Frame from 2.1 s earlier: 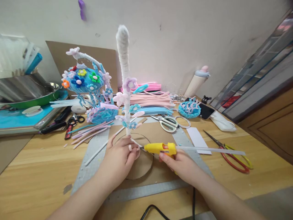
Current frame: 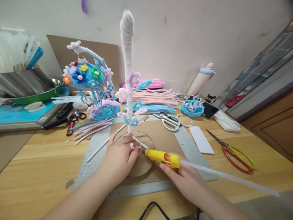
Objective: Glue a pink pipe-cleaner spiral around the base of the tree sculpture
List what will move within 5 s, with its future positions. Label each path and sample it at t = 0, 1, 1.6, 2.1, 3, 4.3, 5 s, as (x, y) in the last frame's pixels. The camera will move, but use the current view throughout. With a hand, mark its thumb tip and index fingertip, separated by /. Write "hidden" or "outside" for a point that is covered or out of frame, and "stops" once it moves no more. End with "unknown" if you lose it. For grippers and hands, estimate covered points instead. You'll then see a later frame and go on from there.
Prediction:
yellow hot glue gun: (165, 158) (156, 168) (152, 176) (180, 136) (165, 132) stops
left hand: (139, 147)/(144, 149) (135, 144)/(144, 149) (132, 142)/(143, 146) (133, 142)/(143, 146) (134, 145)/(141, 149) (132, 155)/(143, 151) (145, 174)/(146, 154)
right hand: (161, 162)/(158, 160) (152, 173)/(159, 178) (147, 181)/(151, 180) (180, 140)/(173, 135) (157, 158)/(146, 152) (144, 162)/(145, 165) (154, 150)/(143, 149)

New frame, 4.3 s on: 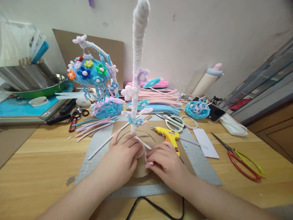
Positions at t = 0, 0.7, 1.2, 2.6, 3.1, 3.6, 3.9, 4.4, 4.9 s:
left hand: (134, 155)/(146, 152) (148, 175)/(149, 155) (147, 172)/(147, 155) (139, 160)/(146, 161) (133, 156)/(137, 163) (127, 153)/(140, 156) (129, 153)/(141, 156) (128, 154)/(143, 157) (128, 155)/(139, 158)
right hand: (147, 163)/(148, 166) (157, 151)/(145, 149) (154, 153)/(140, 145) (158, 157)/(140, 156) (154, 158)/(140, 160) (156, 158)/(140, 161) (157, 157)/(141, 159) stops

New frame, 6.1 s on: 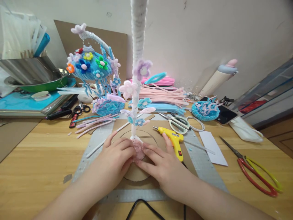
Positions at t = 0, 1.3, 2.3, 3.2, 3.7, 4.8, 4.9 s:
left hand: (130, 156)/(139, 159) (134, 157)/(147, 156) (135, 157)/(149, 153) (135, 158)/(144, 157) stops
right hand: (148, 168)/(135, 162) (158, 158)/(141, 155) (158, 138)/(161, 146) (133, 169)/(135, 141) (141, 162)/(144, 131) (155, 169)/(139, 145) (155, 171)/(138, 147)

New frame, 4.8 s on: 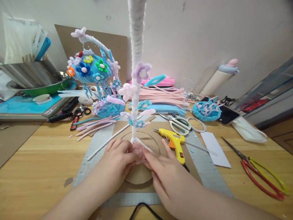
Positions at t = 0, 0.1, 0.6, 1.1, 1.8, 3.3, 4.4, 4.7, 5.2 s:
right hand: (156, 172)/(139, 148) (156, 174)/(138, 149) (157, 180)/(136, 157) (156, 158)/(147, 157) (166, 130)/(167, 137) (159, 138)/(154, 139) (155, 146)/(160, 144) (155, 147)/(157, 144) (152, 179)/(142, 189)

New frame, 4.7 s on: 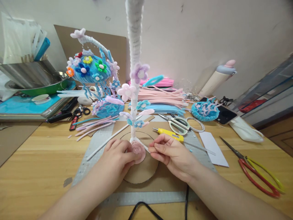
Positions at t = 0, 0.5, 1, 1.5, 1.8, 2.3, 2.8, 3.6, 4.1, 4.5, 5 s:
left hand: (136, 160)/(144, 159) (136, 159)/(143, 160) (138, 160)/(145, 158) (138, 160)/(145, 158) (138, 160)/(144, 159) (137, 160)/(144, 160) (136, 159)/(143, 160) (136, 158)/(144, 159) (136, 159)/(147, 160) (131, 157)/(143, 158) (131, 156)/(135, 157)
right hand: (154, 146)/(156, 144) (151, 179)/(142, 188) (155, 158)/(138, 145) (155, 156)/(140, 147) (159, 159)/(143, 150) (157, 162)/(146, 161) (156, 166)/(148, 170) (152, 167)/(139, 163) (151, 167)/(137, 163) (150, 170)/(136, 163) (148, 172)/(134, 162)

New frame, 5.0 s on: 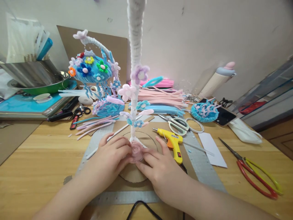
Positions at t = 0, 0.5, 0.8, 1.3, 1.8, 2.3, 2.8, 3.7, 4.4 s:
left hand: (130, 156)/(134, 156) (122, 145)/(127, 141) (115, 149)/(130, 141) (124, 150)/(136, 141) (116, 143)/(128, 139) (107, 136)/(112, 138) (106, 137)/(111, 143) (108, 138)/(113, 142) (124, 142)/(126, 141)

